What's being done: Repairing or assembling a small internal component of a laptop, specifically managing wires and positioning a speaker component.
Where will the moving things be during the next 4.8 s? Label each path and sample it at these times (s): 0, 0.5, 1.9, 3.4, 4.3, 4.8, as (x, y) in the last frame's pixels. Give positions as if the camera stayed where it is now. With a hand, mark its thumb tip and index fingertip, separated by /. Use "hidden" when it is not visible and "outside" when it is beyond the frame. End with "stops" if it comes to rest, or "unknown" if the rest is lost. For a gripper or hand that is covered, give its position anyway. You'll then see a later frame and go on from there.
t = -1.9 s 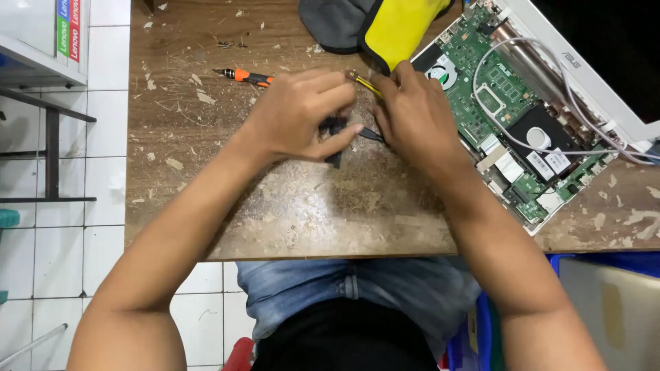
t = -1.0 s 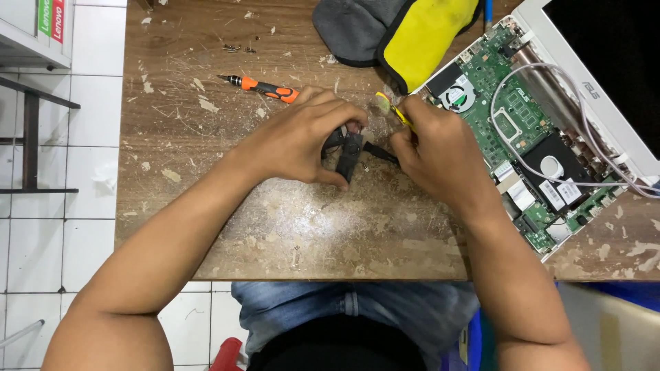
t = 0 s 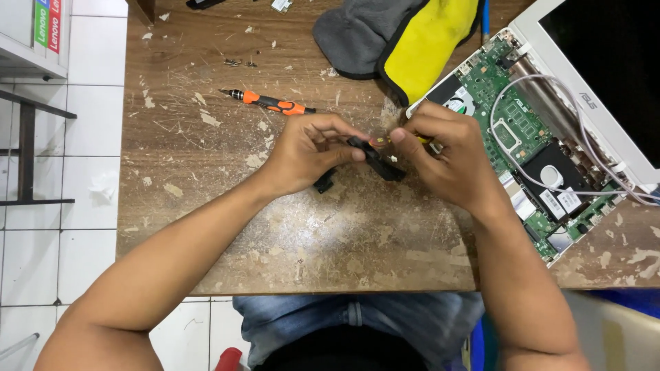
black laptop speaker with wires: (375, 160) (370, 167) (368, 181) (367, 176) (366, 150) (370, 140)
yellow toothbrush: (418, 139) (404, 150) (400, 148) (408, 151) (410, 155) (405, 166)
left hand: (367, 155)/(370, 134) (363, 158)/(365, 142) (363, 173)/(360, 152) (363, 171)/(359, 152) (363, 157)/(356, 140) (366, 164)/(359, 152)
right hand: (389, 126)/(402, 152) (374, 146)/(390, 162) (369, 144)/(388, 158) (375, 141)/(396, 164) (359, 170)/(378, 152) (371, 148)/(371, 142)

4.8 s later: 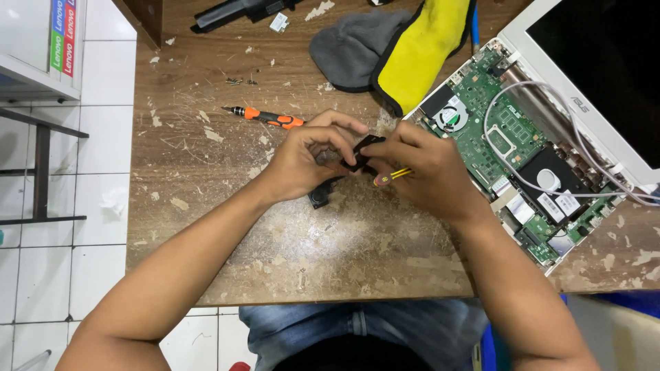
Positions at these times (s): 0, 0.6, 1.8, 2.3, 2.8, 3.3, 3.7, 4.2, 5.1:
black laptop speaker with wires: (365, 150) (365, 146) (337, 138) (343, 144) stops
yellow toothbrush: (399, 174) (397, 176) (379, 146) (386, 165) (389, 131) (402, 167) stops
black tweezers: (383, 175) (383, 175) (383, 175) (383, 175) (383, 175) (384, 174) (387, 177) (386, 156) (385, 151)
left hand: (362, 174)/(355, 162) (356, 163)/(365, 118) (347, 144)/(340, 107) (352, 152)/(351, 114) (348, 144)/(346, 110) (347, 144)/(343, 109) (344, 144)/(340, 116) (349, 144)/(337, 122) (348, 149)/(339, 126)
right hand: (367, 158)/(366, 153) (367, 165)/(370, 159) (384, 137)/(367, 141) (370, 166)/(372, 166) (389, 126)/(388, 123) (376, 180)/(380, 172) (387, 184)/(388, 179) (372, 161)/(384, 156) (370, 151)/(386, 155)

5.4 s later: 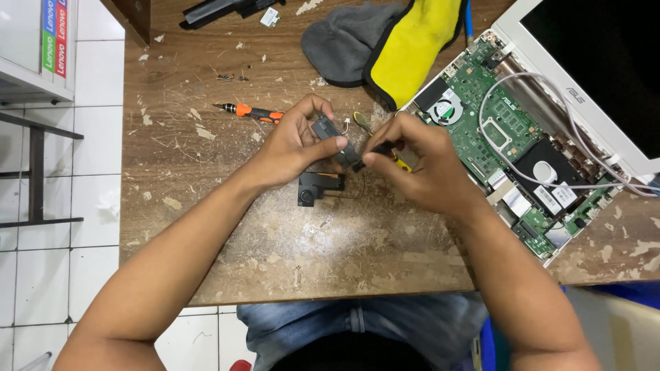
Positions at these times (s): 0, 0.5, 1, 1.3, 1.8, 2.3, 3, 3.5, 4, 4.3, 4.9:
black tweezers: (378, 151) (375, 146) (366, 164) (368, 153) (375, 157) (380, 139) (378, 143) (372, 153) (380, 144) (371, 156) (370, 156)
left hand: (343, 145)/(334, 118) (344, 143)/(338, 114) (345, 142)/(340, 110) (344, 141)/(339, 111) (344, 138)/(335, 110) (343, 140)/(335, 111) (343, 144)/(337, 118) (344, 145)/(338, 118) (343, 144)/(339, 119) (345, 147)/(342, 120) (351, 147)/(356, 114)
right hand: (362, 157)/(373, 152) (361, 153)/(374, 148) (353, 172)/(361, 166) (353, 157)/(362, 158) (355, 159)/(366, 159) (369, 141)/(377, 143) (367, 145)/(376, 150) (360, 156)/(367, 156) (372, 146)/(377, 149) (360, 162)/(366, 161) (358, 158)/(364, 157)

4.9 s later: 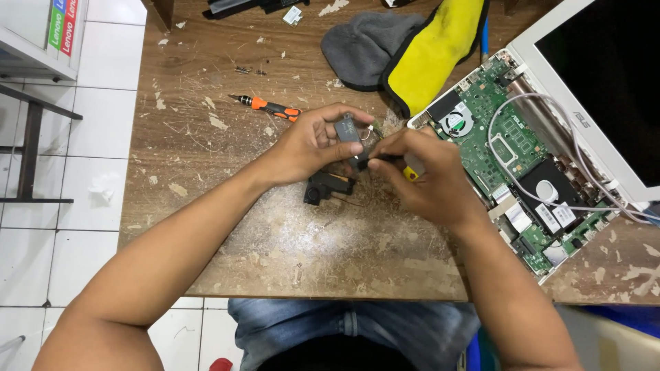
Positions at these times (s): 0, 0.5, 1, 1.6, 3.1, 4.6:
black tweezers: (386, 159) (381, 167) (391, 152) (391, 158) (408, 147) (396, 144)
left hand: (362, 150)/(370, 118) (357, 145)/(368, 112) (359, 140)/(370, 111) (359, 143)/(361, 121) (354, 160)/(356, 151) (362, 155)/(366, 144)
right hand: (371, 160)/(377, 160) (365, 172)/(373, 168) (377, 154)/(390, 150) (377, 156)/(384, 160) (389, 144)/(400, 141) (380, 145)/(393, 146)

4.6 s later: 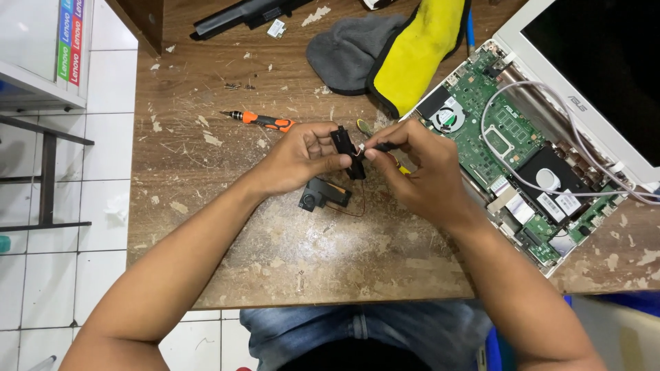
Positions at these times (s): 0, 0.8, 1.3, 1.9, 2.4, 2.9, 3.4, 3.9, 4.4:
right hand: (368, 149)/(381, 149) (365, 153)/(380, 150) (376, 138)/(389, 142) (362, 150)/(379, 152) (362, 150)/(375, 151) (361, 150)/(373, 147) (367, 146)/(376, 135) (369, 145)/(379, 136) (371, 145)/(383, 138)

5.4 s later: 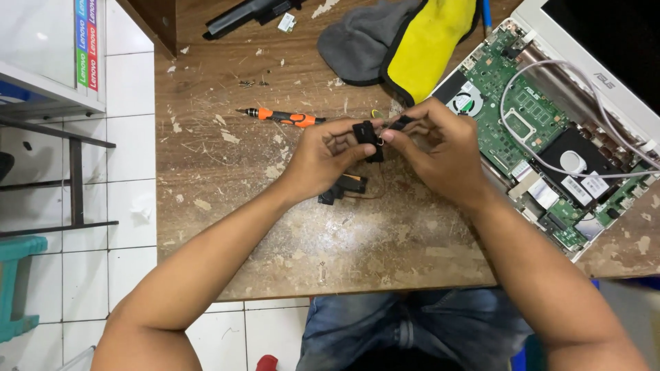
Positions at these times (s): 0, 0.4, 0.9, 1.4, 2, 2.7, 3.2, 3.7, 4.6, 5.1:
black laptop speaker with wires: (368, 140) (369, 143) (367, 143) (368, 148) (365, 148) (350, 146) stops
black tweezers: (398, 124) (399, 122) (404, 121) (399, 133) (413, 122) (386, 154) (386, 154) (386, 154) (393, 155) (394, 155)
left hand: (378, 147)/(381, 122) (378, 149)/(383, 124) (374, 149)/(377, 130) (372, 154)/(374, 131) (370, 154)/(370, 134) (368, 144)/(370, 135) (370, 145)/(372, 136) (367, 152)/(369, 141) stops
right hand: (388, 134)/(398, 124) (386, 137)/(394, 126) (392, 132)/(401, 119) (381, 138)/(393, 129) (400, 123)/(415, 124) (435, 145)/(433, 150) unknown

